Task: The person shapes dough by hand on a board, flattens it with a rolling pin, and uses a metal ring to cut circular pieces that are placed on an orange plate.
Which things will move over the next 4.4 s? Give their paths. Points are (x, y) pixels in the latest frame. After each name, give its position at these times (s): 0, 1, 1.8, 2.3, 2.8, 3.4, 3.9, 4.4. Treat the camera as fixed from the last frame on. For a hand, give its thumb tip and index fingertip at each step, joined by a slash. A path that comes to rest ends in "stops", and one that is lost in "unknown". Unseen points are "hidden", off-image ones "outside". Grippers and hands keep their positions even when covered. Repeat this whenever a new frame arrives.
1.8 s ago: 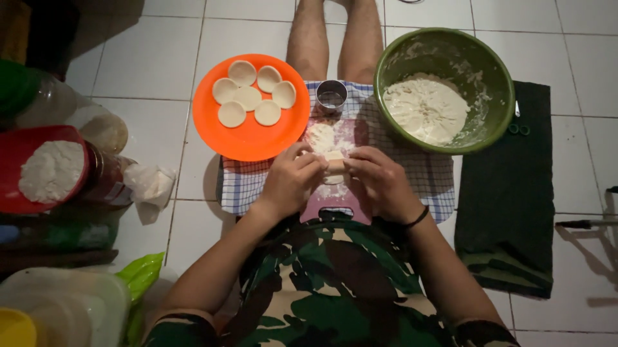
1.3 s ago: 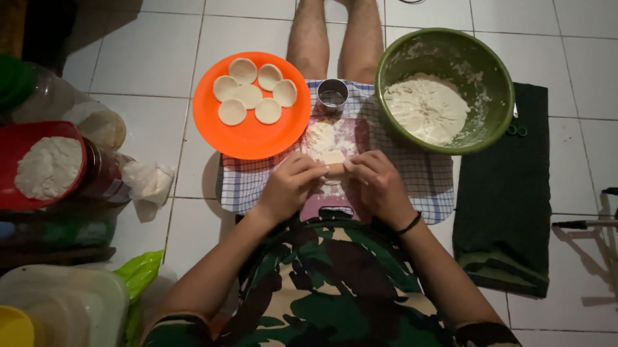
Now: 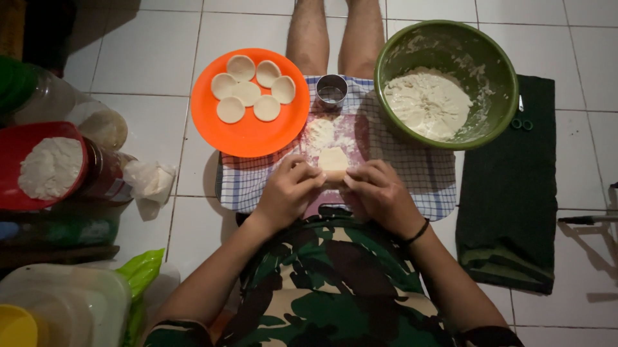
wooden rolling pin: (334, 176) (335, 160) (329, 148) (329, 151) (334, 157) (332, 165) (336, 170) (334, 179)
left hand: (323, 181)/(322, 183) (329, 165)/(323, 158) (317, 147)/(312, 150) (320, 152)/(320, 145) (326, 164)/(324, 158) (320, 168)/(325, 159) (325, 176)/(324, 176) (322, 184)/(322, 181)
right hand: (354, 184)/(346, 186) (350, 165)/(342, 154) (343, 146)/(339, 145) (341, 149)/(340, 148) (349, 154)/(343, 146) (348, 167)/(342, 161) (351, 171)/(346, 161) (355, 181)/(345, 181)

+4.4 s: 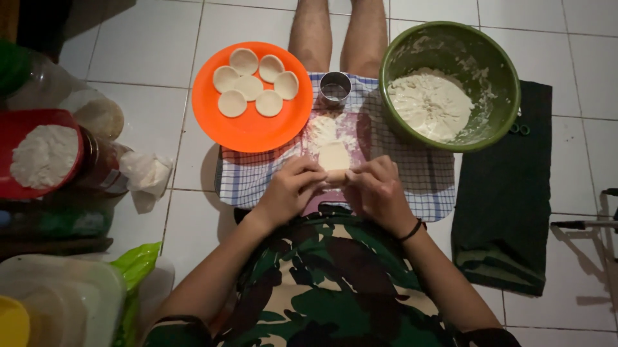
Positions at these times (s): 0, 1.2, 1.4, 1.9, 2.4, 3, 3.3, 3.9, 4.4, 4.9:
wooden rolling pin: (336, 176) (330, 151) (328, 152) (385, 149) stops
left hand: (324, 181)/(325, 178) (323, 134)/(317, 137) (324, 134)/(317, 132) (329, 150)/(331, 139) (339, 159)/(341, 144) (335, 139)/(334, 129) (335, 153)/(336, 139) (319, 137)/(322, 130) (332, 147)/(331, 133) (336, 152)/(337, 144)
right hand: (358, 179)/(347, 179) (348, 142)/(339, 135) (341, 157)/(339, 147) (386, 165)/(396, 153) (384, 163)/(398, 157) (382, 161)/(400, 156) (380, 163)/(398, 156) (383, 164)/(399, 159) (380, 161)/(399, 157) (379, 161)/(396, 152)

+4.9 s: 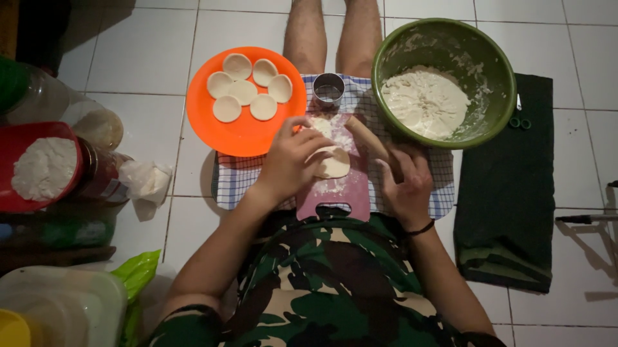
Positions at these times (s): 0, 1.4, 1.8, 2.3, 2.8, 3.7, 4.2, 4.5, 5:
wooden rolling pin: (379, 149) (326, 160) (329, 154) (327, 147) (327, 156) (330, 168) (330, 177) (328, 170) (327, 156)
left hand: (331, 153)/(331, 145) (315, 157)/(309, 158) (318, 157)/(317, 151) (322, 148)/(313, 145) (321, 160)/(316, 160) (324, 175)/(321, 174) (321, 187)/(322, 191) (322, 179)/(320, 174) (319, 152)/(308, 155)
right hand: (375, 161)/(391, 151) (343, 160)/(337, 154) (339, 153)/(340, 151) (341, 143)/(338, 145) (343, 158)/(339, 154) (351, 168)/(340, 165) (350, 179)/(343, 185) (348, 174)/(342, 175) (341, 144)/(336, 146)

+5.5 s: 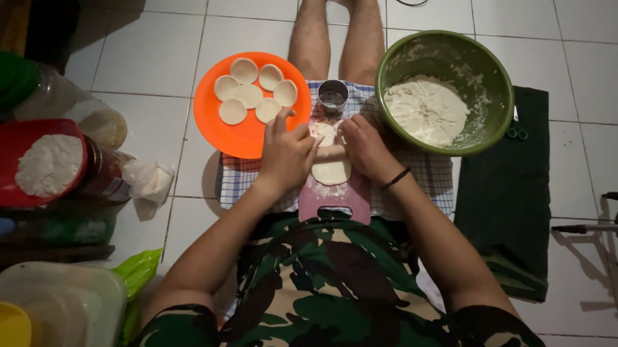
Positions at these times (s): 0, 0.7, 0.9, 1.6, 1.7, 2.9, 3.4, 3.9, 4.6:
wooden rolling pin: (330, 151) (332, 160) (331, 165) (336, 175) (336, 177) (331, 163) (330, 152) (330, 158) (333, 179)
left hand: (320, 141)/(310, 148) (324, 157)/(316, 156) (323, 168)/(315, 166) (321, 183)/(324, 185) (321, 185)/(324, 187) (317, 165)/(313, 164) (322, 147)/(310, 149) (321, 156)/(316, 155) (320, 193)/(319, 194)
right hand: (342, 134)/(341, 134) (343, 149)/(346, 141) (352, 162)/(348, 154) (362, 179)/(349, 177) (363, 180)/(348, 178) (353, 165)/(344, 159) (344, 143)/(340, 140) (347, 157)/(337, 137) (363, 187)/(348, 181)

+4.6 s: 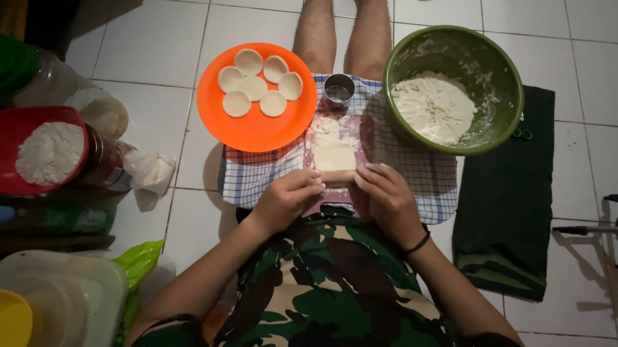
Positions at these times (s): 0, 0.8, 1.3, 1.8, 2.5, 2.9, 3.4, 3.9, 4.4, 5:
wooden rolling pin: (337, 176) (345, 161) (386, 151) (386, 150) (390, 149) (391, 150) (396, 150) stops
flattened piece of dough: (335, 163) (337, 163) (341, 166) (341, 165) (340, 165) (340, 164) (340, 166) (339, 149) (341, 142) (340, 148)
left hand: (323, 190)/(323, 191) (313, 149)/(319, 139) (347, 157)/(344, 144) (347, 158)/(349, 149) (346, 153)/(354, 136) (351, 155)/(358, 134) (339, 157)/(355, 129) (338, 142)/(345, 116) (337, 136)/(339, 113) (337, 145)/(335, 136)
right hand: (367, 184)/(352, 178) (362, 177)/(364, 160) (392, 169)/(399, 162) (390, 171)/(400, 165) (394, 173)/(405, 174) (397, 174)/(406, 176) (350, 164)/(359, 132) (341, 151)/(347, 121) (350, 142)/(351, 130) (351, 140)/(351, 132)

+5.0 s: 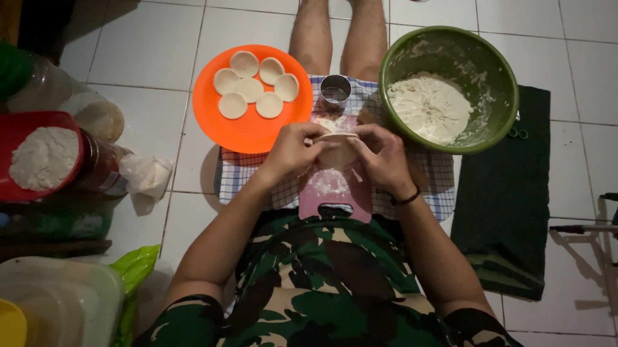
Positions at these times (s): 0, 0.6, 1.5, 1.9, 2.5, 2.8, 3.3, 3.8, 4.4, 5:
flattened piece of dough: (337, 147) (339, 151) (335, 162) (339, 133) (317, 116) (314, 117) (312, 121) (319, 126) (318, 133) (336, 157)
left hand: (334, 145)/(332, 136) (324, 155)/(327, 150) (323, 165)/(322, 164) (327, 134)/(332, 122) (301, 113)/(312, 106) (302, 111)/(311, 105) (301, 113)/(309, 107) (313, 118)/(319, 110) (317, 119)/(322, 113) (338, 141)/(338, 138)
right hand: (348, 139)/(347, 131) (354, 154)/(347, 154) (352, 170)/(345, 169) (359, 127)/(362, 115) (328, 148)/(331, 136) (323, 137)/(320, 132) (328, 186)/(314, 160) (330, 178)/(321, 154) (337, 185)/(328, 164) (350, 158)/(355, 134)

